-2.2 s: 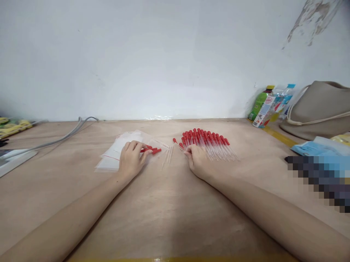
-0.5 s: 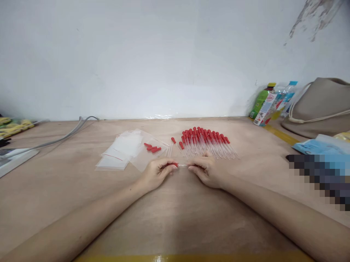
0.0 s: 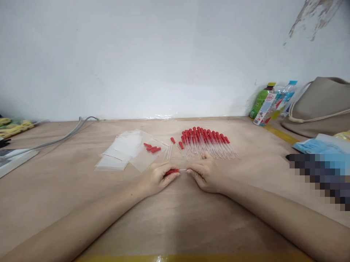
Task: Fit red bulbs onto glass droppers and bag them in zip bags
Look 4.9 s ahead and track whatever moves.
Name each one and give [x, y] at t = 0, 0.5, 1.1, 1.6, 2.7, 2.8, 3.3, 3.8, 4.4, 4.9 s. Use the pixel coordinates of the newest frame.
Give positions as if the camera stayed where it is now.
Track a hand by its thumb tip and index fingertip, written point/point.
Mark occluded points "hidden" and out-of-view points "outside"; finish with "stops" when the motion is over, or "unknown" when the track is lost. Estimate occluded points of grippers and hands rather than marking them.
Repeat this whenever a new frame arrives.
red rubber bulb: [172, 172] [172, 173] [197, 131] hidden hidden hidden hidden hidden hidden hidden
glass dropper tube: [184, 170] [182, 171] [198, 144] hidden hidden hidden hidden hidden hidden hidden
red rubber bulb: [156, 150] [156, 150] [156, 150] [156, 150] [155, 149] [154, 148] [172, 162] [172, 166] [172, 167] [171, 168]
glass dropper tube: hidden hidden hidden hidden [177, 148] [180, 152] [184, 161] [183, 166] stops
left hand: [178, 173]/[179, 172] [177, 174]/[180, 172] [166, 157]/[164, 148] [163, 155]/[161, 147] [155, 150]/[155, 150] [155, 150]/[155, 149] [174, 165]/[177, 160] [176, 168]/[178, 166] [177, 169]/[178, 168] [176, 171]/[177, 169]
right hand: [189, 170]/[190, 174] [186, 171]/[189, 178] [197, 135]/[199, 143] [189, 136]/[194, 142] [178, 151]/[179, 152] [184, 156]/[183, 155] [191, 164]/[188, 164] [189, 168]/[185, 169] [188, 167]/[186, 168] [188, 166]/[190, 172]

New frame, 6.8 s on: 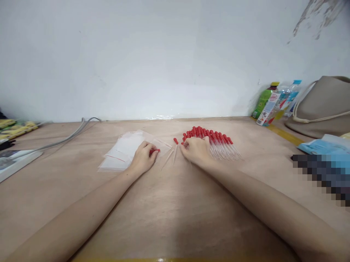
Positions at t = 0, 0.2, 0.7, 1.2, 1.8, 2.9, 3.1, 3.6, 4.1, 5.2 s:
red rubber bulb: [156, 151] [156, 151] [158, 147] [174, 158] [176, 167] [173, 169] [173, 167] hidden hidden hidden
glass dropper tube: [175, 155] [175, 154] [180, 148] [187, 159] [186, 167] [183, 169] [183, 167] [189, 151] hidden hidden
red rubber bulb: [151, 146] [151, 146] [151, 146] [151, 146] [151, 146] [151, 146] [151, 146] [151, 146] hidden [159, 150]
glass dropper tube: [168, 158] [168, 158] [168, 158] [168, 158] [168, 158] [168, 158] [168, 158] [168, 158] [168, 158] [193, 158]
left hand: [157, 150]/[157, 150] [157, 150]/[157, 150] [158, 149]/[159, 147] [173, 161]/[177, 159] [178, 167]/[181, 168] [178, 171]/[181, 169] [178, 170]/[180, 167] [156, 150]/[157, 145] [154, 150]/[158, 147] [161, 153]/[161, 144]
right hand: [183, 144]/[187, 149] [176, 150]/[179, 152] [184, 151]/[183, 151] [191, 162]/[188, 161] [190, 166]/[186, 168] [186, 167]/[189, 175] [186, 165]/[188, 174] [191, 145]/[193, 151] [182, 144]/[187, 148] [193, 158]/[192, 158]

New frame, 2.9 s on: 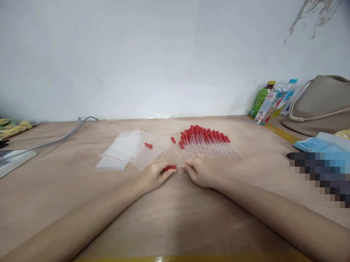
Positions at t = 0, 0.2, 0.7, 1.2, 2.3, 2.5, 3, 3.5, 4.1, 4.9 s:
glass dropper tube: [180, 167] [180, 166] [187, 150] hidden hidden hidden hidden hidden hidden hidden
red rubber bulb: [148, 146] [148, 146] [148, 146] hidden [156, 149] [170, 158] [173, 162] [174, 169] [171, 166] [172, 169]
glass dropper tube: [165, 154] [165, 154] [165, 154] [165, 154] [189, 156] [189, 157] [187, 161] [185, 169] [186, 165] [184, 169]
left hand: [175, 170]/[178, 168] [175, 168]/[178, 166] [153, 149]/[154, 144] [151, 149]/[155, 146] [158, 151]/[159, 143] [171, 160]/[173, 157] [178, 165]/[179, 162] [177, 170]/[181, 170] [178, 169]/[178, 166] [178, 172]/[179, 170]
right hand: [183, 165]/[186, 174] [183, 164]/[185, 173] [188, 144]/[190, 150] [179, 143]/[185, 146] [190, 157]/[189, 156] [193, 160]/[190, 159] [189, 164]/[187, 165] [189, 168]/[187, 170] [192, 165]/[188, 165] [187, 167]/[191, 175]

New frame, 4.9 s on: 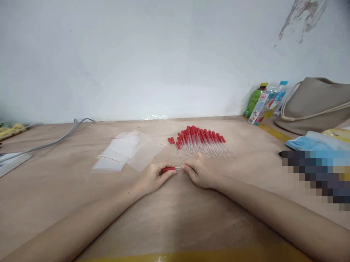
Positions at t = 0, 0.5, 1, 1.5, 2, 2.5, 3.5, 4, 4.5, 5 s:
red rubber bulb: [168, 169] [170, 167] [206, 132] hidden hidden hidden hidden hidden hidden hidden
glass dropper tube: [179, 168] [180, 169] [209, 145] hidden hidden hidden hidden hidden hidden hidden
clear zip bag: [145, 151] [145, 151] [145, 151] [145, 151] [146, 148] [150, 149] [169, 173] [169, 175] [171, 178] [169, 179]
glass dropper with red bulb: hidden hidden hidden hidden hidden hidden [205, 155] [197, 165] [189, 174] [181, 176]
left hand: [175, 172]/[176, 170] [173, 169]/[174, 163] [165, 160]/[162, 153] [164, 160]/[160, 153] [154, 155]/[155, 154] [153, 154]/[154, 155] [173, 190]/[182, 176] [176, 190]/[186, 171] [175, 189]/[184, 172] [174, 191]/[183, 168]
right hand: [183, 167]/[187, 175] [185, 168]/[188, 174] [206, 135]/[205, 139] [200, 139]/[201, 139] [181, 157]/[186, 159] [187, 152]/[189, 154] [202, 153]/[205, 149] [199, 164]/[201, 162] [191, 178]/[192, 178] [188, 180]/[190, 177]

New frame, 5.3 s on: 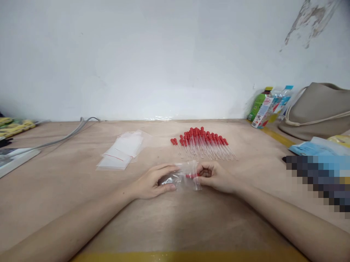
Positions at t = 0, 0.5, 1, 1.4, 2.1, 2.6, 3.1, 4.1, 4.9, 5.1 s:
glass dropper with red bulb: hidden hidden hidden hidden hidden [197, 136] [205, 129] [197, 169] [190, 176] [185, 175]
left hand: [173, 189]/[180, 169] [165, 185]/[173, 175] [165, 186]/[173, 176] [164, 186]/[173, 176] [164, 185]/[173, 177] [164, 185]/[173, 177] [164, 184]/[173, 176] [165, 185]/[174, 174] stops
right hand: [195, 182]/[197, 178] [199, 181]/[200, 181] [203, 178]/[200, 181] [203, 179]/[198, 175] [204, 157]/[207, 156] [195, 130]/[195, 131] [205, 125]/[207, 123] [208, 171]/[211, 169] [204, 176]/[205, 175] [199, 174]/[199, 177]

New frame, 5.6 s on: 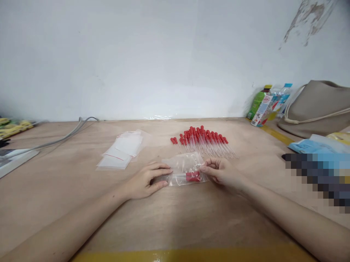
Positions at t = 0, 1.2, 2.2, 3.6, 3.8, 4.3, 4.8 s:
glass dropper with red bulb: hidden [214, 135] [191, 171] [184, 172] stops
glass dropper with red bulb: hidden hidden hidden [206, 130] [219, 142] [204, 161] [188, 169]
right hand: [199, 168]/[204, 170] [214, 122]/[217, 123] [203, 173]/[202, 169] [205, 121]/[205, 122] [223, 127]/[226, 131] [213, 155]/[214, 157] [201, 167]/[197, 166]

